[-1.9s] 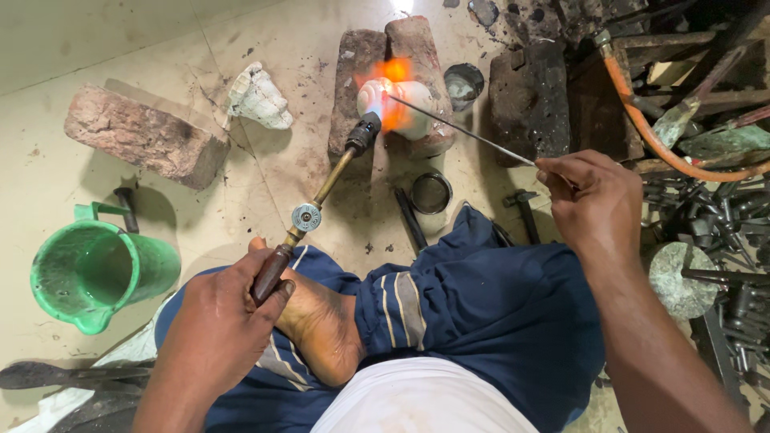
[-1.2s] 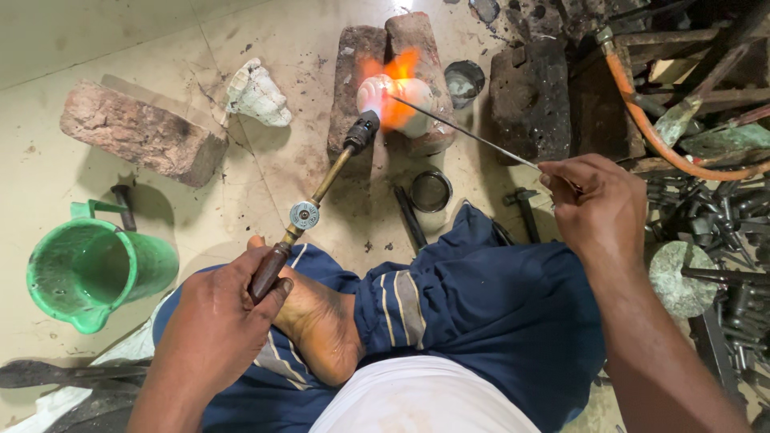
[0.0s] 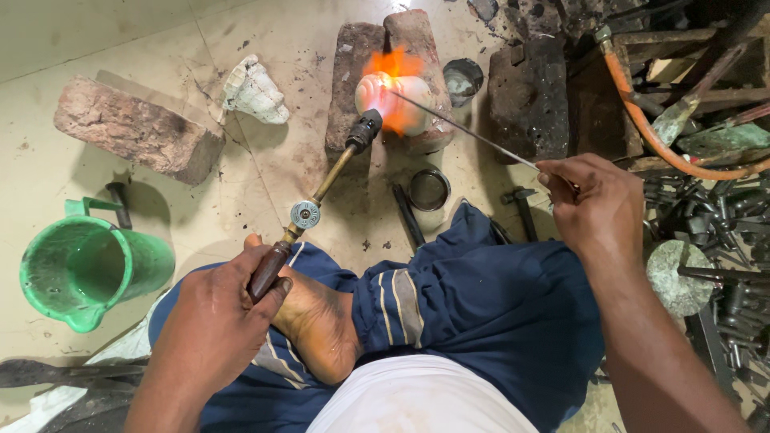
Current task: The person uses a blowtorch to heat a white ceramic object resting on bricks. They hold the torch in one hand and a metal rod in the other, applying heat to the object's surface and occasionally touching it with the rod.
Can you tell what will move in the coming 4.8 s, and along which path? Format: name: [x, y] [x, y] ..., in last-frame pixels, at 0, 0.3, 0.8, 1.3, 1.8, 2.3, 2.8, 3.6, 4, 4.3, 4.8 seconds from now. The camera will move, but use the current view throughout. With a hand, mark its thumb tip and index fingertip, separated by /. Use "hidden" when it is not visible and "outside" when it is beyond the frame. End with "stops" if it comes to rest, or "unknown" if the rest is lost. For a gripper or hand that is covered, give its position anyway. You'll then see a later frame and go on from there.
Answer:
brass blowtorch with dark handle: [316, 200] [315, 199] [313, 200] [292, 195] [312, 204] [311, 202] [311, 203] [260, 189] [311, 211] [287, 204] [222, 186]
long thin metal rod: [467, 131] [465, 132] [464, 135] [463, 138] [464, 134] [464, 140] [464, 142] [462, 146] [462, 145] [461, 146] [445, 158]
left hand: [287, 284]/[272, 250] [287, 285]/[271, 250] [285, 285]/[268, 250] [274, 281]/[255, 248] [286, 286]/[270, 253] [284, 285]/[268, 253] [284, 286]/[267, 252] [243, 286]/[232, 262] [282, 295]/[266, 263] [264, 288]/[249, 259] [221, 288]/[206, 263]
right hand: [547, 175]/[541, 163] [551, 176]/[541, 162] [551, 178]/[540, 163] [546, 179]/[543, 167] [549, 175]/[543, 162] [550, 179]/[543, 166] [548, 181]/[543, 168] [547, 185]/[542, 172] [549, 185]/[545, 170] [549, 186]/[546, 172] [543, 211]/[538, 200]

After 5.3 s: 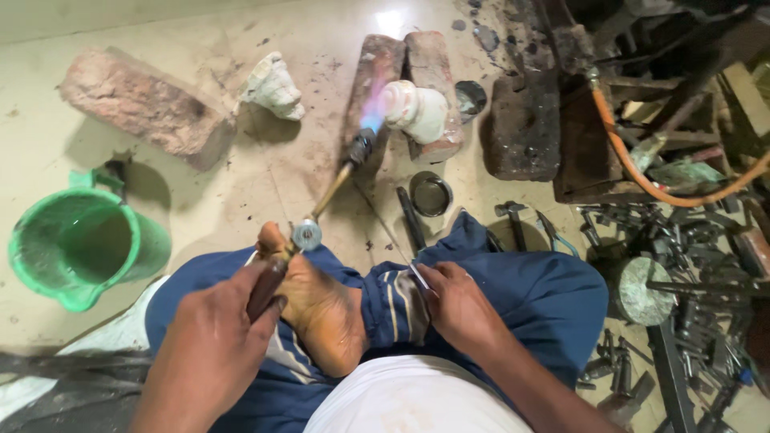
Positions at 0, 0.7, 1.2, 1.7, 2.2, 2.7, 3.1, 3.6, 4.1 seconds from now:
brass blowtorch with dark handle: [315, 216] [249, 200] [286, 219] [259, 214] [252, 208] [257, 208] [271, 204] [309, 196] [309, 194]
long thin metal rod: [392, 238] [416, 259] stops
metal tweezers: hidden hidden hidden [484, 199] [449, 168] [437, 164] [449, 151] [459, 168] [452, 167]
left hand: [275, 305]/[266, 270] [253, 288]/[233, 264] [269, 299]/[250, 264] [258, 295]/[241, 252] [249, 301]/[227, 268] [253, 298]/[234, 266] [267, 287]/[245, 254] [294, 275]/[273, 241] [293, 274]/[268, 252]
right hand: [433, 291]/[424, 264] [424, 248]/[420, 243] [499, 255]/[505, 248] [489, 219]/[490, 209] [449, 177]/[450, 160] [438, 165]/[438, 158] [450, 151]/[445, 147] [452, 160]/[448, 161] [451, 166]/[446, 161]

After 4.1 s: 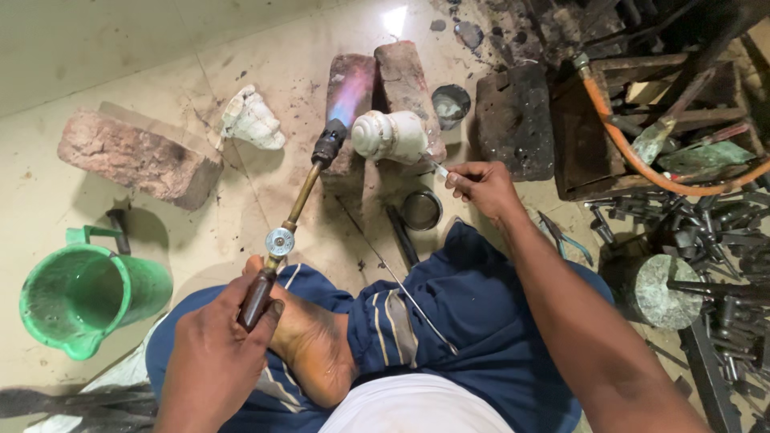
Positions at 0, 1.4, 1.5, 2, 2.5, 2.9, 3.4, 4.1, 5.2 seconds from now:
brass blowtorch with dark handle: [290, 223] [327, 235] [320, 229] [305, 227] [306, 220] stops
long thin metal rod: [395, 277] [395, 277] [395, 277] [385, 262] [481, 253] [491, 167] [470, 148] [468, 145] [465, 144]
metal tweezers: [445, 173] [509, 219] [499, 217] hidden hidden hidden hidden hidden hidden
left hand: [279, 305]/[255, 283] [297, 320]/[285, 292] [293, 317]/[279, 286] [283, 316]/[264, 285] [282, 308]/[260, 274] [285, 309]/[265, 280] [284, 307]/[268, 271] stops
right hand: [443, 173]/[439, 168] [523, 225]/[514, 214] [519, 222]/[515, 213] [393, 286]/[389, 260] [543, 282]/[533, 263] [590, 210]/[587, 204] [574, 178]/[558, 168] [572, 166]/[554, 162] [565, 160]/[550, 157]

